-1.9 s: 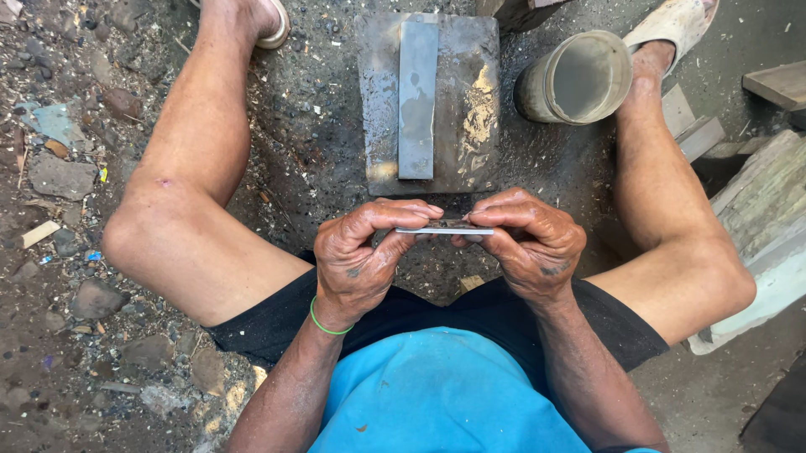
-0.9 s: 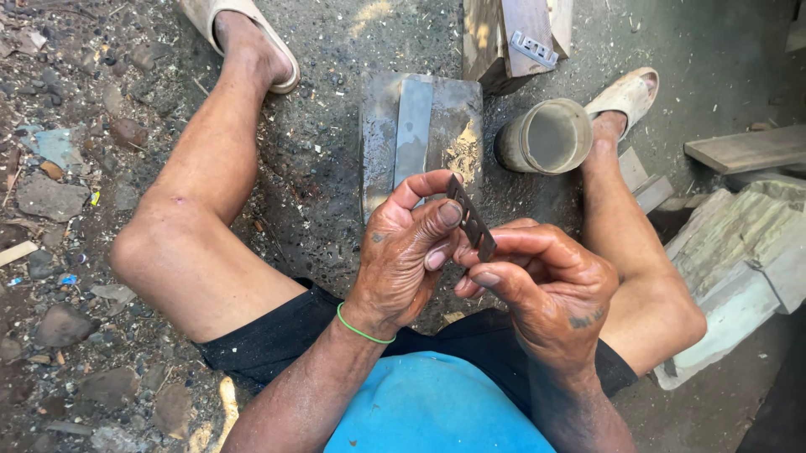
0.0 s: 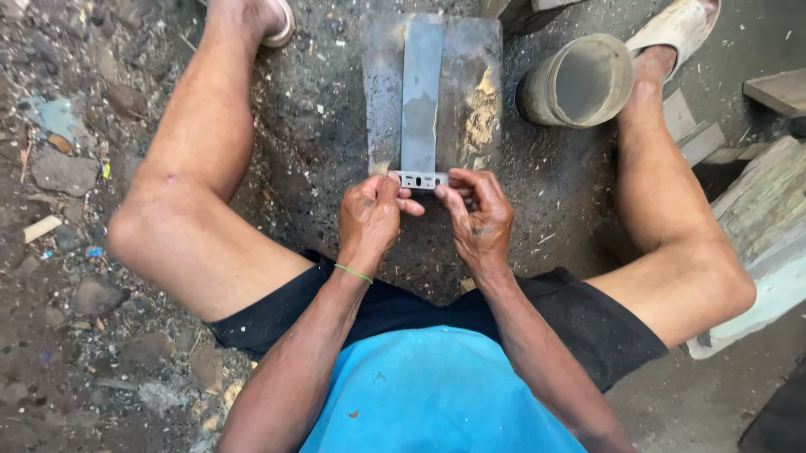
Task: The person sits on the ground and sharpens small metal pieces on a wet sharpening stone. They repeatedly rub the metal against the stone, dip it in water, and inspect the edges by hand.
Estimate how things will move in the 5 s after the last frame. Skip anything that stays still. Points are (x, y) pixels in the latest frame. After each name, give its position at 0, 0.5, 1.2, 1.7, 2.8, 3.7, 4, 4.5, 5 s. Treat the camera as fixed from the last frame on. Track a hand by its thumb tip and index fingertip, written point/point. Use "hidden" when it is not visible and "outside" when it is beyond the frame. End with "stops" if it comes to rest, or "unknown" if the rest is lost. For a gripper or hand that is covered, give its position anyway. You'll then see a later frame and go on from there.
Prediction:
slotted metal planer blade: (418, 181) (409, 119) (405, 107) (405, 162) (394, 200) (410, 120) (403, 160) (393, 138) (404, 200)
left hand: (392, 167)/(406, 189) (384, 120)/(396, 138) (386, 160)/(385, 177) (378, 142)/(388, 161) (379, 149)/(382, 165) (390, 140)/(398, 157) (382, 169)/(391, 186) (372, 131)/(387, 157) (382, 170)/(390, 195)
right hand: (439, 186)/(449, 172) (427, 155)/(428, 148) (429, 146)/(426, 144) (431, 144)/(428, 138) (422, 154)/(419, 155) (435, 166)/(432, 165) (429, 161)/(425, 156) (414, 166)/(409, 166) (424, 189)/(421, 181)

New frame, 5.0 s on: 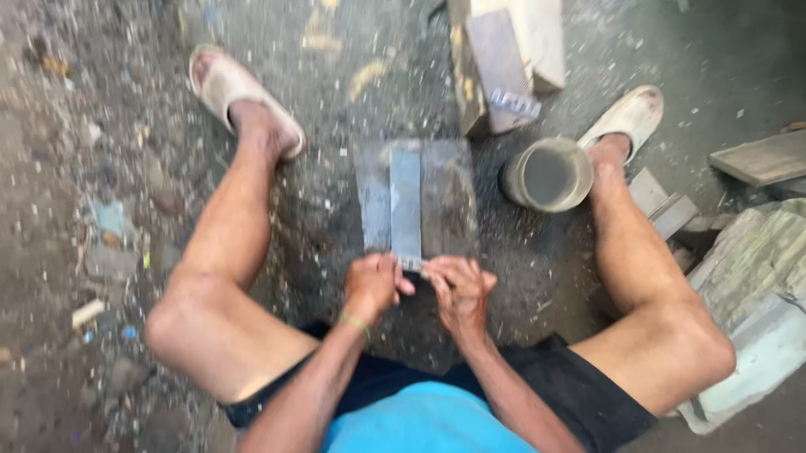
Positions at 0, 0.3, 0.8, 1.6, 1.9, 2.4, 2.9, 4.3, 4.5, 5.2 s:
slotted metal planer blade: (409, 264) (409, 266) (401, 238) (403, 192) (405, 246) (401, 200) (403, 257) (418, 271) (419, 226) (419, 190)
left hand: (389, 239)/(397, 260) (391, 231)/(400, 248) (381, 228)/(392, 242) (384, 246)/(394, 264) (390, 249)/(398, 265) (384, 222)/(390, 237) (382, 232)/(393, 250) (393, 244)/(406, 265) (407, 217)/(413, 229) (395, 181)/(403, 202)
right hand: (426, 254)/(423, 247) (427, 243)/(424, 242) (420, 238)/(417, 236) (426, 232)/(421, 231) (427, 249)/(424, 244) (417, 234)/(416, 232) (421, 244)/(418, 239) (432, 261)/(429, 260) (439, 228)/(435, 227) (448, 194)/(442, 182)

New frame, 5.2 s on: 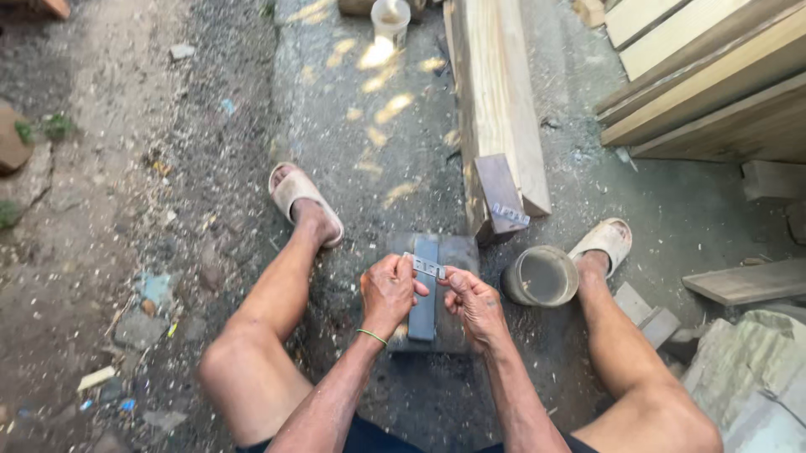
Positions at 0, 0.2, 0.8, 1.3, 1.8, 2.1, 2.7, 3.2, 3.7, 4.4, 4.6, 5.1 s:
slotted metal planer blade: (426, 267) (426, 273) (424, 293) (430, 322) (456, 358) (514, 298) (500, 281) (488, 266) (457, 302) (444, 308) (444, 304) (434, 315)
left hand: (408, 256)/(412, 275) (414, 265)/(411, 278) (437, 309)/(432, 279) (431, 336)/(441, 333) (462, 365)/(466, 368) (470, 328)/(472, 304) (441, 290)/(446, 279) (477, 272)/(480, 262) (458, 306)/(457, 300) (430, 296)/(397, 266) (430, 300)/(391, 268) (426, 296)/(384, 273)
right hand: (448, 272)/(444, 264) (450, 281)/(443, 290) (454, 305)/(436, 296) (445, 362)/(446, 354) (465, 384)/(459, 377) (517, 310)/(519, 304) (556, 256)/(555, 259) (497, 273)/(494, 268) (467, 313)/(466, 306) (456, 310)/(459, 303) (457, 312)/(460, 312) (453, 304)/(455, 307)

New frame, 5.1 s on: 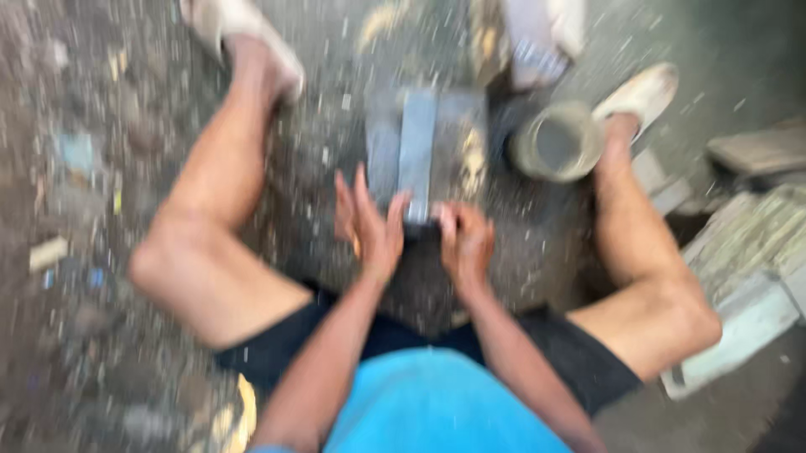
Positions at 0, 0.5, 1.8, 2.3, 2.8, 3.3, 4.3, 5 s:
slotted metal planer blade: (419, 213) (430, 190) (420, 192) (429, 183) (422, 192) (428, 202) (408, 189) (401, 178)
left hand: (410, 189)/(358, 160) (408, 196)/(368, 169) (406, 179)/(348, 148) (417, 179)/(353, 148) (409, 168)/(351, 139) (407, 195)/(411, 186) (395, 177)/(402, 207) (370, 189)/(384, 203)
right hand: (442, 200)/(445, 202) (450, 189)/(454, 189) (432, 205)/(449, 209) (447, 200)/(455, 199) (437, 191)/(445, 194) (445, 193)/(440, 214) (431, 206)/(427, 206) (414, 207)/(412, 208)

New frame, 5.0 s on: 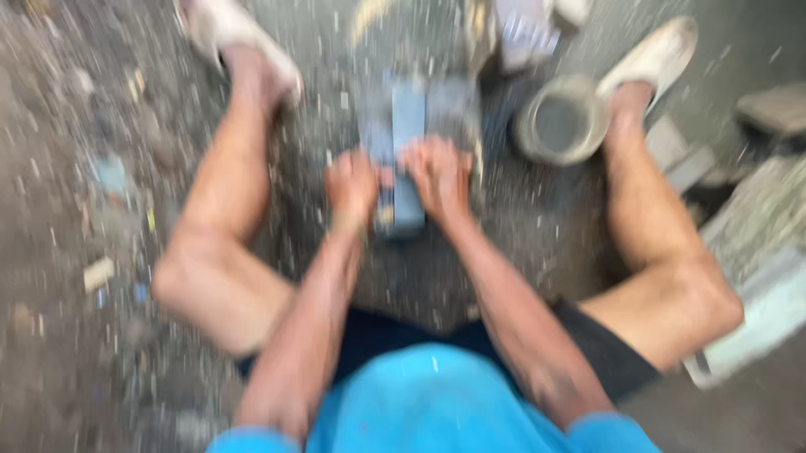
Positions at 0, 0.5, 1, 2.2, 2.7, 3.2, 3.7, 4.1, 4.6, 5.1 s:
slotted metal planer blade: (393, 164) (407, 204) (397, 145) (392, 112) (404, 198) (392, 175) (387, 142) (407, 152) (400, 202) (399, 122)
left hand: (363, 179)/(379, 190) (385, 177)/(394, 198) (383, 182)/(388, 194) (377, 186)/(388, 204) (386, 176)/(392, 196) (367, 164)/(380, 185) (372, 153)/(386, 174) (391, 173)/(398, 190) (382, 175)/(391, 196) (364, 118)/(378, 140)
right hand: (410, 191)/(409, 191) (423, 196)/(419, 191) (419, 184)/(414, 179) (414, 163)/(410, 160) (418, 184)/(415, 181) (409, 179)/(407, 177) (413, 172)/(410, 168) (426, 190)/(422, 187) (415, 188)/(412, 181) (424, 122)/(418, 122)

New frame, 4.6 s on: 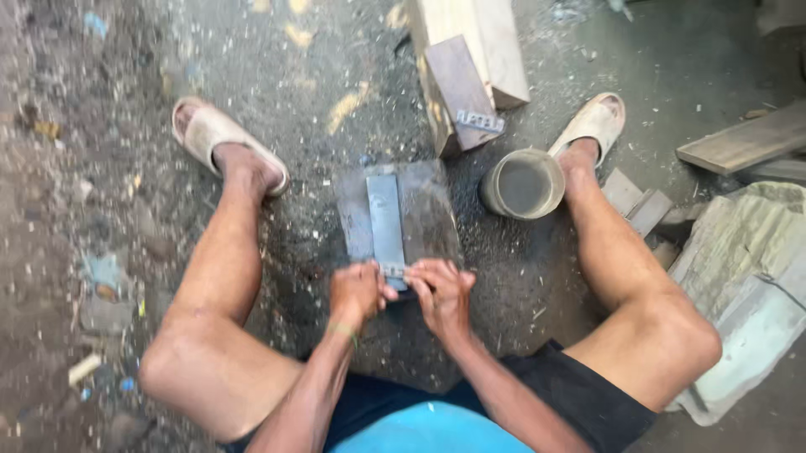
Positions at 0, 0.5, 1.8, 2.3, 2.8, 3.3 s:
slotted metal planer blade: (392, 271) (388, 207) (415, 433) (411, 313) (429, 32) (426, 24)
left hand: (375, 245)/(385, 263) (360, 199)/(371, 216) (411, 389)/(427, 382) (425, 312)/(442, 316) (368, 161)/(362, 136) (362, 140)/(357, 119)
right hand: (406, 255)/(403, 249) (412, 200)/(407, 199) (445, 402)/(438, 376) (453, 327)/(448, 320) (486, 59)/(501, 53) (527, 127)/(541, 126)

